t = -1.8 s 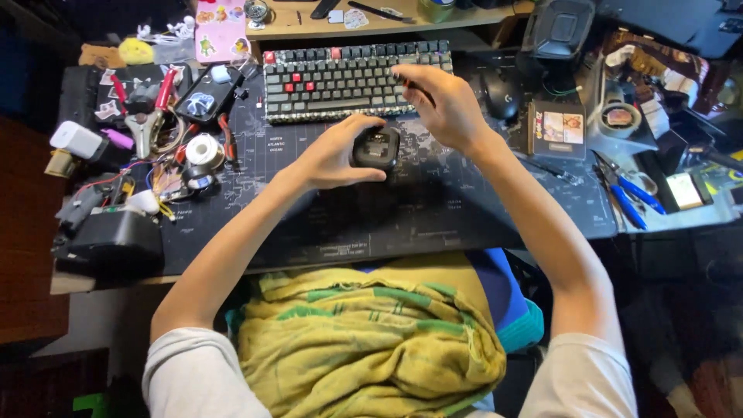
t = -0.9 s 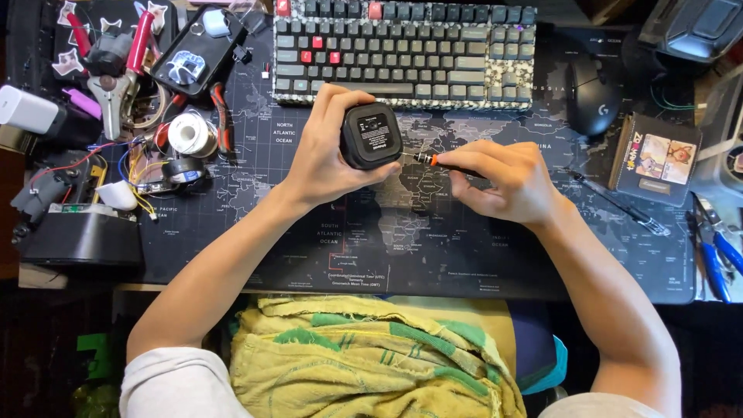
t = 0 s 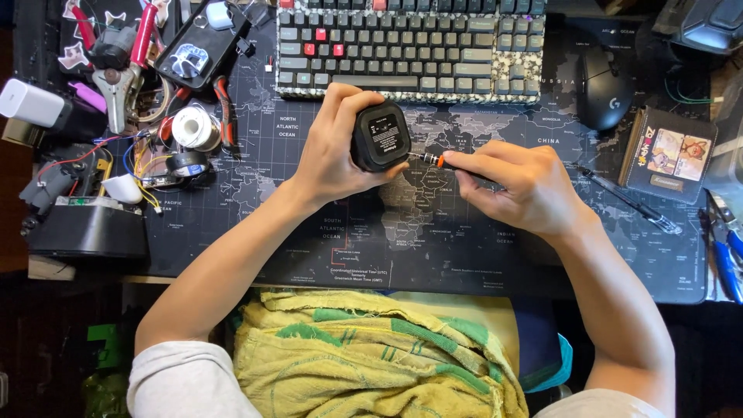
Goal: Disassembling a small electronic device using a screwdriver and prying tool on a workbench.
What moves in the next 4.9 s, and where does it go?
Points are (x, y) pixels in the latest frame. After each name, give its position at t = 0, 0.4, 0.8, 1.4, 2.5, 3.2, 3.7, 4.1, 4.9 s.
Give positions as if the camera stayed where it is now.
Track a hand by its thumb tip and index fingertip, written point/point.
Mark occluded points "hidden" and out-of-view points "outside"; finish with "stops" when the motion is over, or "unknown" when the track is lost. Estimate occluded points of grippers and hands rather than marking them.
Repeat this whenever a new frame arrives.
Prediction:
small black rounded-square electronic device: (381, 137) (381, 137) (376, 135) (368, 127) (376, 132) (375, 139) (381, 145) (381, 148) (390, 142)
left hand: (407, 161)/(382, 100) (406, 159)/(380, 101) (404, 156)/(375, 98) (397, 153)/(361, 90) (403, 163)/(377, 92) (401, 167)/(384, 105) (404, 174)/(393, 112) (401, 181)/(401, 126) (405, 141)/(410, 111)
right hand: (462, 167)/(447, 160) (462, 168)/(445, 161) (455, 165)/(439, 156) (444, 164)/(435, 150) (449, 161)/(436, 152) (449, 163)/(436, 154) (451, 158)/(436, 148) (453, 160)/(443, 145) (457, 159)/(448, 143)

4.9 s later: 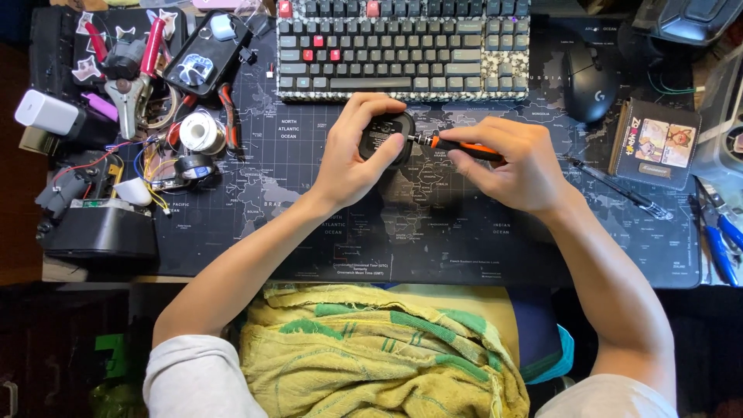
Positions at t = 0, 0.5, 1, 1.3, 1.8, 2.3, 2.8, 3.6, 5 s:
small black rounded-square electronic device: (385, 137) (385, 136) (394, 137) (408, 139) (405, 145) (403, 142) (400, 153) (411, 156) (410, 158)
orange and black screwdriver: (455, 145) (456, 142) (462, 137) (476, 131) (479, 139) (476, 139) (481, 141) (480, 145) (486, 144)
left hand: (400, 135)/(404, 106) (402, 136)/(403, 106) (411, 137)/(413, 109) (426, 145)/(434, 120) (422, 145)/(430, 123) (418, 148)/(419, 107) (410, 153)/(419, 125) (419, 142)/(408, 148) (413, 147)/(410, 145)
right hand: (450, 151)/(440, 136) (452, 146)/(444, 133) (460, 138)/(456, 124) (468, 131)/(471, 107) (469, 139)/(470, 125) (470, 134)/(473, 132) (475, 136)/(476, 131) stops

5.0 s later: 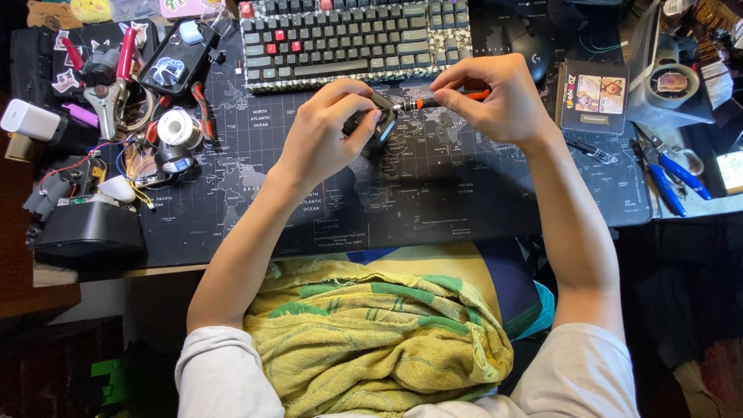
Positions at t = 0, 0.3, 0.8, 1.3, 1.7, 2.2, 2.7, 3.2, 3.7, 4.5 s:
orange and black screwdriver: (440, 101) (439, 102) (443, 108) (415, 133) (420, 128) (412, 137) (411, 138) (425, 122) (444, 109) (434, 110)
right hand: (434, 95)/(433, 90) (434, 98)/(433, 91) (441, 106)/(433, 102) (416, 133)/(391, 119) (413, 127)/(391, 115) (411, 137)/(384, 128) (416, 141)/(381, 132) (405, 130)/(393, 116) (433, 128)/(436, 100) (431, 114)/(426, 107)

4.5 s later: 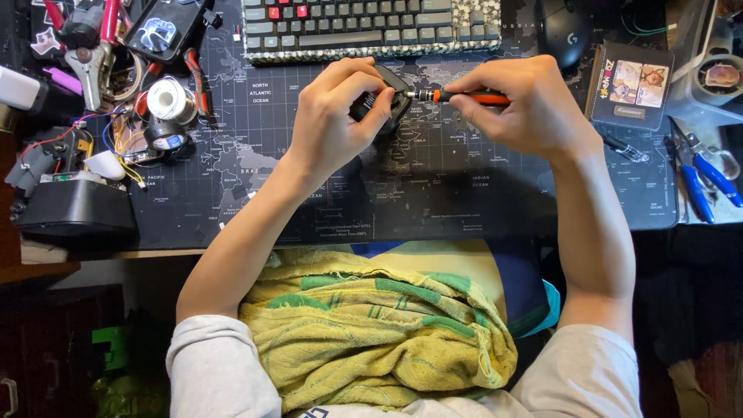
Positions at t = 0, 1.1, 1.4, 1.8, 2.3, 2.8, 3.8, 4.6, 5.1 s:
right hand: (452, 101)/(447, 92) (451, 93)/(446, 83) (447, 105)/(443, 90) (448, 104)/(441, 98) (448, 107)/(441, 97) (449, 108)/(442, 96) (448, 112)/(442, 98) stops

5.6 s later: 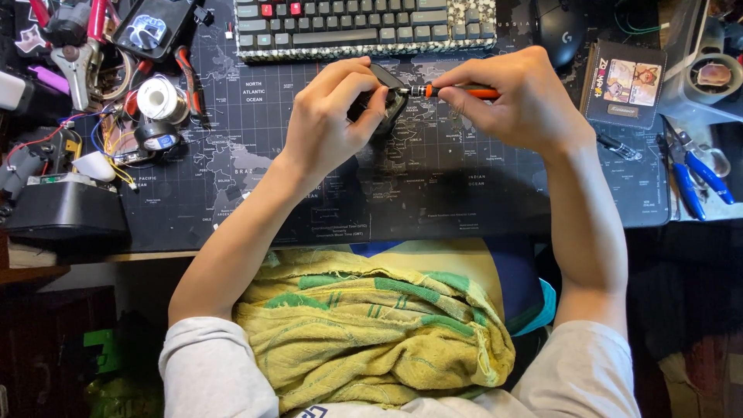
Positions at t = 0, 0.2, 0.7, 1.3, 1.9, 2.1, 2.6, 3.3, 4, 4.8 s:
orange and black screwdriver: (449, 92) (450, 88) (457, 88) (459, 90) (462, 89) (462, 87) (460, 88) (453, 46) (426, 45) (424, 43)
left hand: (381, 89)/(376, 91) (381, 88)/(375, 89) (383, 86)/(378, 88) (376, 82)/(377, 84) (401, 97)/(388, 84) (393, 85)/(387, 85) (379, 79)/(374, 88) (382, 81)/(377, 90) (385, 85)/(377, 101) (388, 97)/(372, 101)
right hand: (442, 92)/(435, 87) (443, 86)/(440, 88) (449, 83)/(446, 86) (449, 86)/(448, 88) (451, 86)/(448, 89) (453, 82)/(448, 83) (452, 82)/(448, 80) (449, 71)/(431, 73) (403, 86)/(402, 73) (402, 80)/(408, 81)

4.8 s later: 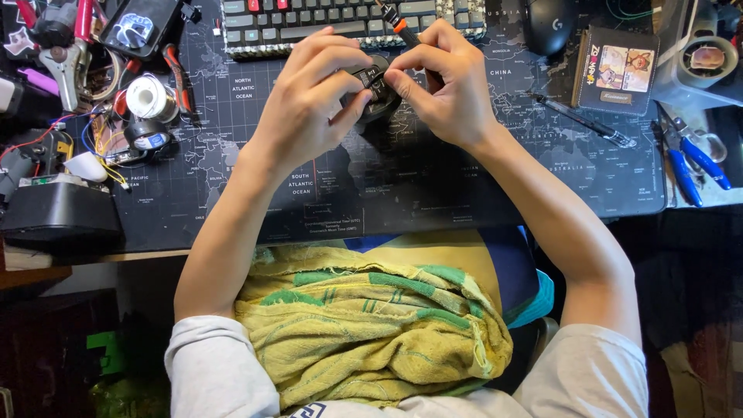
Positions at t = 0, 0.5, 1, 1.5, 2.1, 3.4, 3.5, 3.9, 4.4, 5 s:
orange and black screwdriver: (406, 34) (406, 36) (419, 30) (422, 58) (420, 78) (434, 71) (426, 72) (419, 71) (429, 63) (421, 68)
left hand: (372, 89)/(356, 94) (381, 103)/(364, 92) (382, 84)/(373, 85) (376, 77)/(368, 86) (379, 81)/(371, 86) (374, 75)/(367, 80) (373, 74)/(366, 81) (376, 76)/(370, 79) (387, 96)/(374, 91) (378, 83)/(373, 84)
right hand: (385, 72)/(392, 73) (387, 75)/(393, 76) (413, 58)/(401, 41) (411, 97)/(389, 86) (408, 103)/(387, 90) (392, 116)/(400, 93) (392, 120)/(402, 99) (386, 122)/(390, 90) (408, 95)/(399, 91) (403, 94)/(393, 88)

